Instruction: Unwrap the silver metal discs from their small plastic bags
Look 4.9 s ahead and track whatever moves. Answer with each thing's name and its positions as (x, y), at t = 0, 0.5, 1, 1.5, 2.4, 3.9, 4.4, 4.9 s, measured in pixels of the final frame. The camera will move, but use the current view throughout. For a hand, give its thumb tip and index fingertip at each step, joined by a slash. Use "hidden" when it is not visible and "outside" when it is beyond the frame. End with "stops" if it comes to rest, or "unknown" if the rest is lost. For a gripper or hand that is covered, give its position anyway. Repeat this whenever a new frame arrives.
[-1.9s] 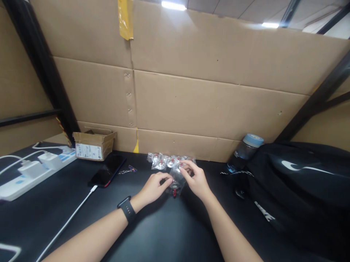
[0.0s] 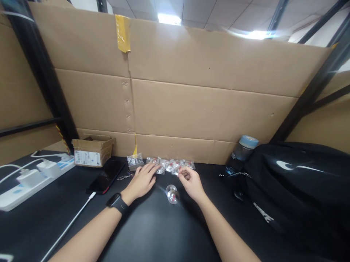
small clear plastic bag: (160, 169) (160, 172) (168, 177) (174, 178) (174, 178) (135, 159) stops
small clear plastic bag: hidden hidden hidden hidden hidden (178, 170) (176, 173) (174, 183)
silver metal disc: (160, 169) (160, 173) (167, 178) (174, 177) (170, 192) stops
silver metal disc: hidden hidden hidden hidden hidden hidden (177, 173) (174, 190)
left hand: (153, 176)/(161, 166) (158, 177)/(161, 172) (161, 174)/(166, 170) (169, 188)/(170, 171) (165, 178)/(165, 176) (135, 168)/(137, 168) (140, 168)/(141, 160) (170, 187)/(171, 177)
right hand: (179, 175)/(178, 175) (178, 177)/(176, 177) (173, 180)/(172, 173) (180, 172)/(180, 174) (179, 174)/(182, 169) (182, 178)/(178, 170) (180, 174)/(177, 174) (180, 173)/(176, 176)

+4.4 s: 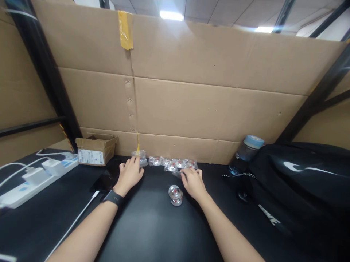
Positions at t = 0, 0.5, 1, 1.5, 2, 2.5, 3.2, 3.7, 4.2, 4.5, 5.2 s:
small clear plastic bag: (179, 172) (177, 184) (177, 186) (175, 185) (173, 182) (173, 175) (138, 157) stops
small clear plastic bag: hidden hidden hidden hidden hidden hidden (187, 169) (187, 169) (188, 169) (186, 174) (175, 187)
silver metal disc: (179, 172) (177, 190) (177, 190) (175, 191) (153, 219) stops
silver metal disc: hidden hidden hidden hidden hidden hidden hidden hidden (188, 169) (186, 174) (176, 184)
left hand: (142, 167)/(143, 159) (173, 187)/(173, 177) (173, 186)/(173, 185) (171, 180)/(173, 181) (167, 175)/(168, 173) (169, 183)/(170, 175) (140, 164)/(143, 161) (141, 169)/(143, 165) (151, 169)/(152, 164) (164, 174)/(167, 172) (172, 192)/(173, 187)
right hand: (183, 174)/(180, 174) (183, 173)/(179, 176) (180, 175)/(178, 174) (181, 174)/(180, 169) (181, 176)/(183, 165) (181, 175)/(180, 165) (185, 174)/(182, 168) (190, 178)/(186, 169) (192, 173)/(188, 169) (190, 169)/(186, 166) (181, 174)/(179, 170)

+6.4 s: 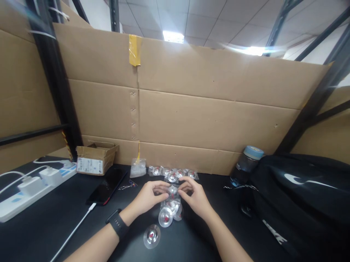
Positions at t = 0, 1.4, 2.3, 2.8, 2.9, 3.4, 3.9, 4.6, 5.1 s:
small clear plastic bag: (172, 197) (173, 192) (141, 165) (140, 168) stops
small clear plastic bag: (172, 177) (172, 177) (172, 177) (172, 177) (172, 177) (172, 180) (180, 186) (170, 195) (172, 194)
silver metal disc: (172, 198) (173, 241) stops
silver metal disc: hidden hidden (172, 177) (172, 177) (172, 177) (173, 180) (181, 186) (170, 196) (169, 202)
left hand: (169, 195)/(170, 187) (164, 185)/(163, 175) (139, 173)/(145, 171) (145, 178)/(150, 175) (149, 179)/(153, 178) (156, 188)/(161, 187) (155, 189)/(160, 190) (171, 200)/(174, 184) (171, 197)/(173, 193)
right hand: (179, 192)/(179, 182) (179, 189)/(184, 175) (181, 184)/(185, 176) (178, 189)/(175, 184) (177, 190)/(175, 184) (178, 189)/(176, 183) (185, 192)/(180, 186) (177, 189)/(173, 186) (178, 186)/(177, 183)

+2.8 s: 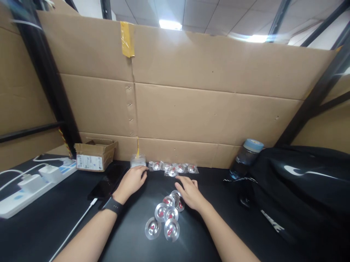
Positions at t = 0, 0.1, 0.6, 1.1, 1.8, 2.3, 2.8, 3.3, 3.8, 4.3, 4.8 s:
small clear plastic bag: (171, 172) (171, 172) (172, 174) (180, 180) (169, 189) (172, 188) (169, 186) (171, 188) (172, 181) (171, 173) (142, 159)
silver metal disc: (172, 172) (172, 172) (173, 174) (181, 180) (170, 190) (169, 196) (164, 193) hidden hidden hidden (162, 192)
left hand: (145, 173)/(150, 170) (149, 174)/(153, 173) (156, 182)/(161, 181) (156, 184)/(160, 184) (171, 194)/(173, 178) (171, 191)/(172, 187) (168, 183)/(169, 178) (166, 183)/(169, 185) (166, 184)/(168, 166) (169, 189)/(177, 187) (143, 170)/(149, 168)
right hand: (177, 183)/(175, 179) (177, 183)/(175, 178) (178, 183)/(176, 177) (184, 185)/(180, 179) (176, 183)/(172, 180) (178, 180)/(176, 177) (175, 183)/(179, 174) (175, 183)/(175, 179) (176, 184)/(178, 168) (177, 183)/(178, 167) (178, 181)/(178, 170)

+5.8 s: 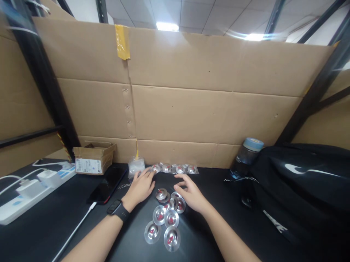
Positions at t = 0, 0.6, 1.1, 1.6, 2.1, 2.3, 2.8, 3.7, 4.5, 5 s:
small clear plastic bag: (155, 169) (156, 179) (157, 179) (166, 186) (170, 190) (171, 188) (171, 185) (173, 181) (174, 176) (174, 179)
silver metal disc: (156, 169) (156, 179) (157, 179) (166, 186) (169, 186) (170, 185) (172, 196) (169, 201) stops
left hand: (153, 180)/(158, 172) (156, 183)/(162, 178) (156, 182)/(162, 177) (161, 178)/(166, 176) (169, 191)/(169, 175) (169, 199)/(170, 178) (168, 188)/(170, 184) (167, 186)/(169, 173) (170, 193)/(177, 189) (168, 192)/(176, 190)
right hand: (176, 186)/(175, 178) (176, 186)/(175, 179) (175, 186)/(174, 181) (176, 186)/(174, 177) (173, 189)/(173, 186) (175, 185)/(176, 183) (177, 181)/(177, 182) (181, 183)/(178, 177) (178, 184)/(180, 166) (178, 181)/(175, 178)

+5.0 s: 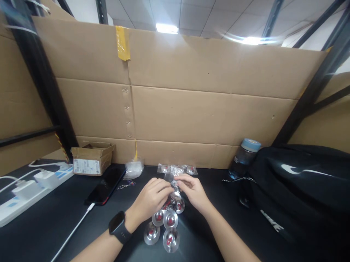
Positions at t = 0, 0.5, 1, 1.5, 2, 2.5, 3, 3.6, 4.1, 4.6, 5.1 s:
small clear plastic bag: (173, 180) (172, 183) (135, 166) (135, 166) (139, 166) (138, 166) stops
small clear plastic bag: (164, 169) (164, 169) (164, 169) (164, 169) (164, 169) (164, 169) (163, 168) (161, 171) (157, 180) (164, 191) (166, 188)
silver metal disc: (165, 169) (165, 169) (165, 169) (165, 169) (165, 169) (165, 169) (164, 169) (164, 171) (156, 180) (163, 192) (165, 200)
left hand: (168, 192)/(175, 190) (168, 190)/(175, 187) (136, 170)/(138, 169) (136, 177)/(138, 172) (140, 176)/(142, 172) (143, 178)/(145, 173) (142, 180)/(144, 173) (142, 178)/(144, 170) (159, 182)/(160, 174) (164, 201)/(165, 193) (165, 187)/(166, 187)
right hand: (178, 182)/(174, 178) (178, 181)/(173, 175) (180, 179)/(175, 173) (179, 180)/(175, 174) (179, 181)/(175, 176) (176, 185)/(173, 180) (166, 176)/(163, 168) (161, 172)/(162, 171) (162, 178)/(166, 177) (167, 184)/(168, 188) (170, 180)/(171, 180)

